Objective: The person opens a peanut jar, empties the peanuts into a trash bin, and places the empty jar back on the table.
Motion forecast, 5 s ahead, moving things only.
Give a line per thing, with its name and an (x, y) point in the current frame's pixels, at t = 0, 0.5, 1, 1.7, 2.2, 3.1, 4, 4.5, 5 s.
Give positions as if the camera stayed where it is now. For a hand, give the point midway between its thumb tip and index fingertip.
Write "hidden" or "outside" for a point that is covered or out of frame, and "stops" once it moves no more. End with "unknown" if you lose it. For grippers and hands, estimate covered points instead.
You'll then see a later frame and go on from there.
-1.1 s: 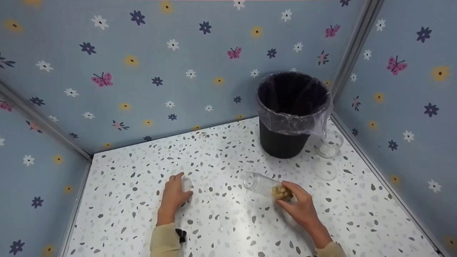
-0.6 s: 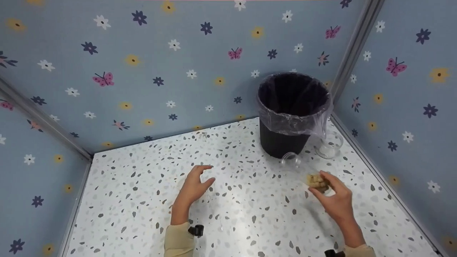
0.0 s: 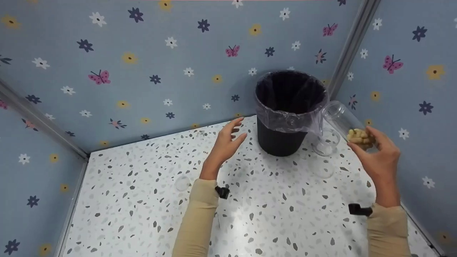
clear plastic jar: (348, 125) (350, 84) (334, 79) (320, 77) (319, 76) (310, 90) (256, 143) (243, 146) (213, 134)
peanuts: (360, 137) (367, 95) (356, 82) (287, 99) hidden hidden hidden hidden hidden
left hand: (239, 123) (265, 108) (265, 106) (266, 108) (266, 109) (240, 117) (232, 139) (224, 141) (202, 128)
right hand: (352, 132) (357, 91) (347, 78) (329, 59) (330, 63) (314, 98) (261, 149) (254, 153) (262, 163)

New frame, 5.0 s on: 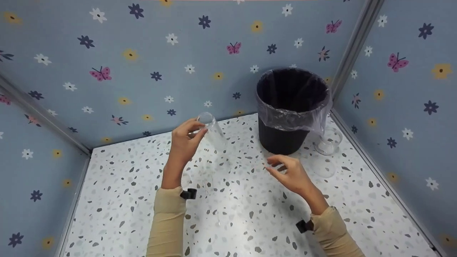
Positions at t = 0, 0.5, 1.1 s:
clear plastic jar: (213, 131) (204, 138) (204, 143)
right hand: (261, 161) (265, 168) (267, 171)

